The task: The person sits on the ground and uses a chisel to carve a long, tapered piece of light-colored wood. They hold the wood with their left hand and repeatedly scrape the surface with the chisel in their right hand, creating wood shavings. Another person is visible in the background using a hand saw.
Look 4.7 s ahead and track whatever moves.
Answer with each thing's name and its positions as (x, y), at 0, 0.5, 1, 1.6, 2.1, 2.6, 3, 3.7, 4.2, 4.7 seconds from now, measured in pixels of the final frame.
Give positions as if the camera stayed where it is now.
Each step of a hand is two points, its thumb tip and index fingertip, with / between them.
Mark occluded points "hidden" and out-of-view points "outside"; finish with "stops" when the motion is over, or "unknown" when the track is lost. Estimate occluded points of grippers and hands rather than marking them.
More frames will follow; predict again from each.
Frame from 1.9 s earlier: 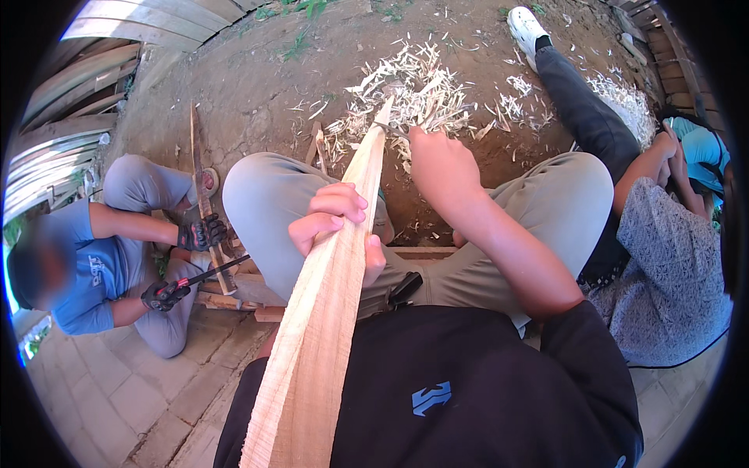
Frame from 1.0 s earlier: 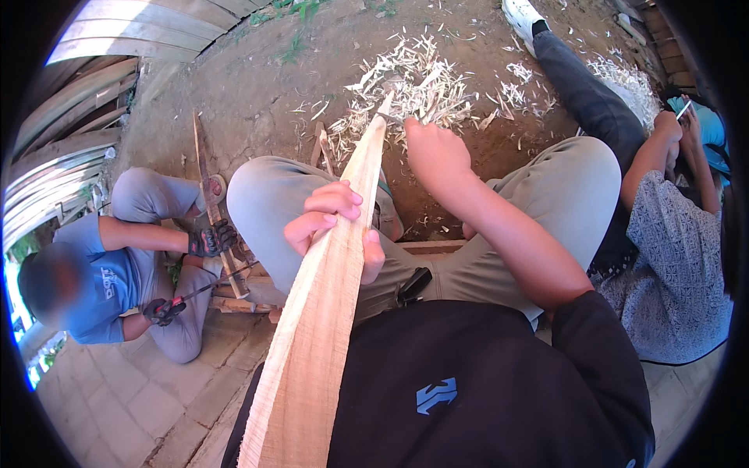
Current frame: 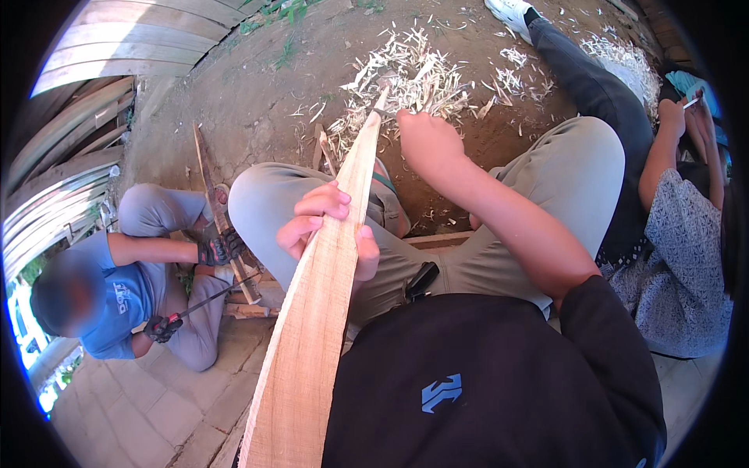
long tapered light wood piece: (322, 281) (326, 282) (325, 278) (338, 285) (337, 289) (336, 288) (332, 283) (335, 289) (332, 284) (325, 283)
curved carving knife with wooden handle: (391, 116) (391, 118) (399, 114) (405, 111) (405, 111) (413, 118) (405, 121) (395, 121) (399, 112) (396, 110)
left hand: (371, 227)/(318, 218) (369, 228)/(317, 221) (371, 227)/(321, 220) (383, 234)/(336, 222) (383, 234)/(337, 224) (381, 234)/(333, 224) (377, 233)/(327, 225) (380, 233)/(326, 226) (376, 227)/(327, 220) (375, 229)/(323, 221)
right hand: (415, 133)/(414, 128) (411, 133)/(411, 130) (421, 125)/(421, 125) (424, 123)/(424, 122) (414, 119)/(421, 118) (429, 124)/(430, 124) (427, 131)/(427, 127) (414, 137)/(414, 132) stops

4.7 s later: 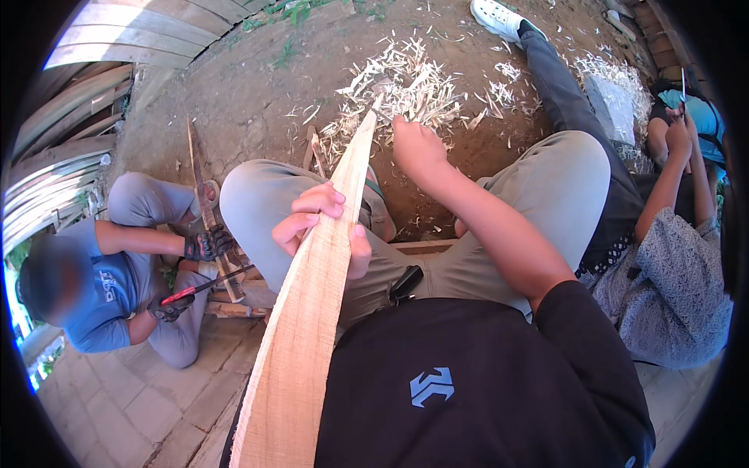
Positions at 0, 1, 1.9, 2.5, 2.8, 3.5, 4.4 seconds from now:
long tapered light wood piece: (312, 281) (315, 282) (309, 280) (316, 275) (318, 279) (328, 277) (327, 281)
curved carving knife with wooden handle: (387, 118) (389, 113) (384, 111) (396, 131) (433, 79) (401, 79) (297, 140)
right hand: (405, 141)/(403, 136) (399, 133)/(397, 129) (396, 129)/(394, 128) (405, 143)/(404, 143) (434, 88)/(455, 78) outside/(424, 157) unknown

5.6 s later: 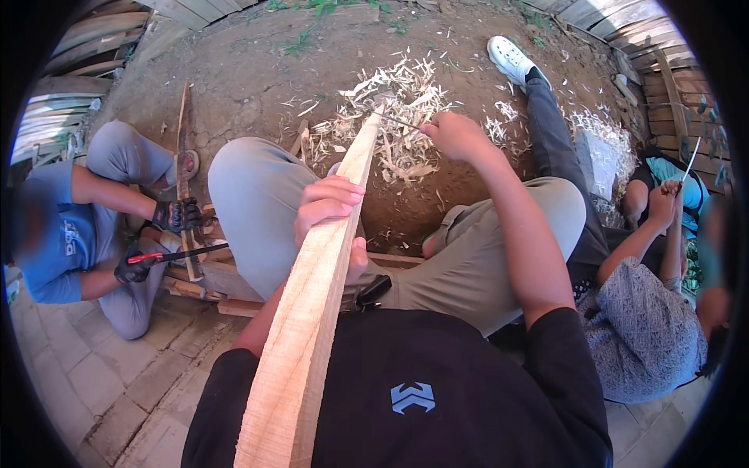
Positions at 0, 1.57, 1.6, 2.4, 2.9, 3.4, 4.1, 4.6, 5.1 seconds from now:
long tapered light wood piece: (317, 278) (328, 281) (329, 281) (329, 278) (323, 281) (316, 277) (304, 275) (306, 268) (301, 261)
curved carving knife with wooden handle: (417, 128) (389, 157) (388, 160) (397, 164) (388, 177) (402, 164) (380, 159) (392, 157) (383, 147)
left hand: (366, 237)/(345, 208) (378, 221)/(354, 206) (377, 220)/(354, 206) (374, 218)/(350, 205) (369, 214)/(352, 204) (366, 216)/(344, 204) (364, 217)/(342, 202) (370, 215)/(343, 198) (360, 211)/(336, 194)
right hand: (425, 129)/(439, 135) (404, 181)/(408, 170) (403, 181)/(408, 169) (413, 188)/(416, 179) (402, 195)/(406, 187) (413, 186)/(416, 180) (388, 185)/(391, 181) (402, 189)/(404, 178) (384, 175)/(388, 174)

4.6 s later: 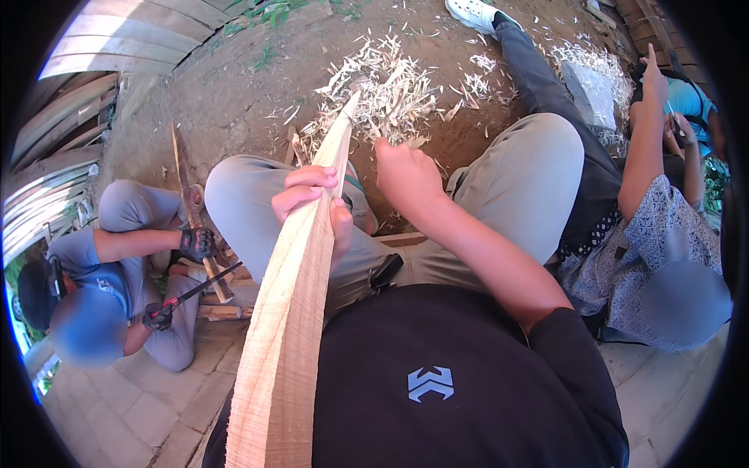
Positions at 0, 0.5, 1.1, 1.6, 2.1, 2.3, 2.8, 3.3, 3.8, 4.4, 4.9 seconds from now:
long tapered light wood piece: (297, 264) (290, 259) (291, 262) (287, 261) (288, 262) (288, 262) (277, 260) (285, 265) (288, 266) (289, 271) (301, 272)
curved carving knife with wooden handle: (370, 138) (361, 132) (374, 129) (359, 129) (373, 112) (372, 123) (360, 129) (363, 120) (374, 131) (361, 129) (389, 116)
left hand: (348, 200)/(314, 191) (337, 198)/(307, 189) (338, 201)/(307, 191) (333, 201)/(301, 190) (334, 201)/(306, 189) (334, 201)/(304, 190) (324, 201)/(293, 190) (333, 201)/(299, 191) (337, 204)/(307, 196) (340, 208)/(308, 196) (345, 206)/(316, 197)
right hand: (388, 167)/(388, 155) (370, 157)/(374, 156) (391, 162)/(389, 153) (365, 166)/(366, 159) (382, 135)/(382, 128) (384, 151)/(386, 143) (369, 166)/(370, 159) (380, 139)/(379, 134) (391, 152)/(391, 149) (373, 150)/(373, 147) (400, 124)/(404, 121)

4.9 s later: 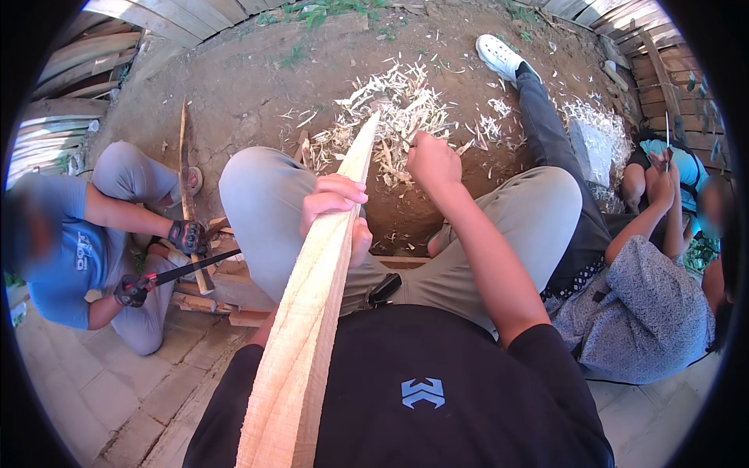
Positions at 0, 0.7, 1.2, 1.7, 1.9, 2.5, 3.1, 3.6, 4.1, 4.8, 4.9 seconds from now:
curved carving knife with wooden handle: (408, 142) (390, 142) (372, 130) (384, 141) (415, 150) (404, 150) (405, 144) (406, 148) (399, 139) (392, 138) (384, 136)
left hand: (369, 219)/(347, 204) (367, 219)/(349, 206) (365, 221)/(344, 206) (366, 219)/(343, 205) (367, 218)/(347, 204) (365, 215)/(340, 200) (367, 216)/(343, 197) (363, 218)/(339, 201) (367, 222)/(341, 204) (363, 223)/(336, 206) (358, 223)/(330, 207)
right hand: (418, 151)/(421, 149) (403, 163)/(405, 158) (388, 146)/(387, 141) (402, 162)/(403, 157) (422, 157)/(422, 154) (419, 156)/(420, 156) (419, 153)/(417, 150) (422, 154)/(421, 153) (411, 152)/(409, 151) (411, 154)/(410, 152) (404, 152)/(401, 151)

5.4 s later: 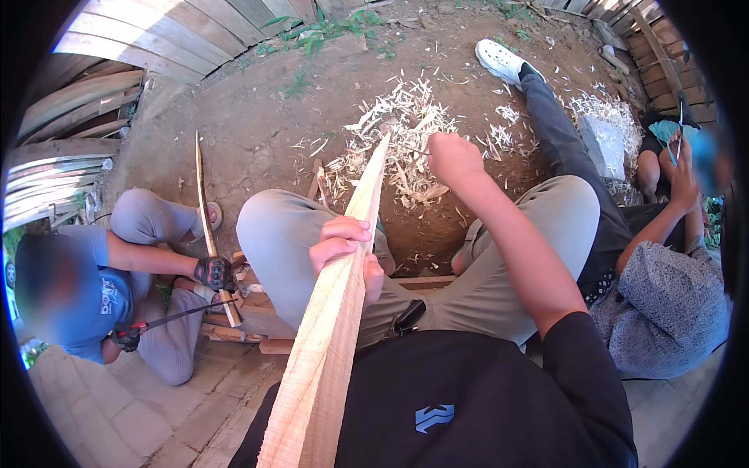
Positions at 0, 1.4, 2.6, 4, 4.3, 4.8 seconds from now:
long tapered light wood piece: (335, 307) (366, 326) (342, 33) (329, 51) (333, 56) (336, 70)
curved carving knife with wooden handle: (424, 152) (419, 149) (433, 100) (383, 50) (380, 55) (378, 72)
left hand: (377, 257)/(350, 246) (382, 249)/(363, 247) outside outside outside outside
right hand: (438, 157)/(439, 154) (428, 156)/(437, 143) (448, 97)/(445, 87) (376, 35)/(379, 14) (367, 50)/(376, 36) (371, 55)/(382, 41)

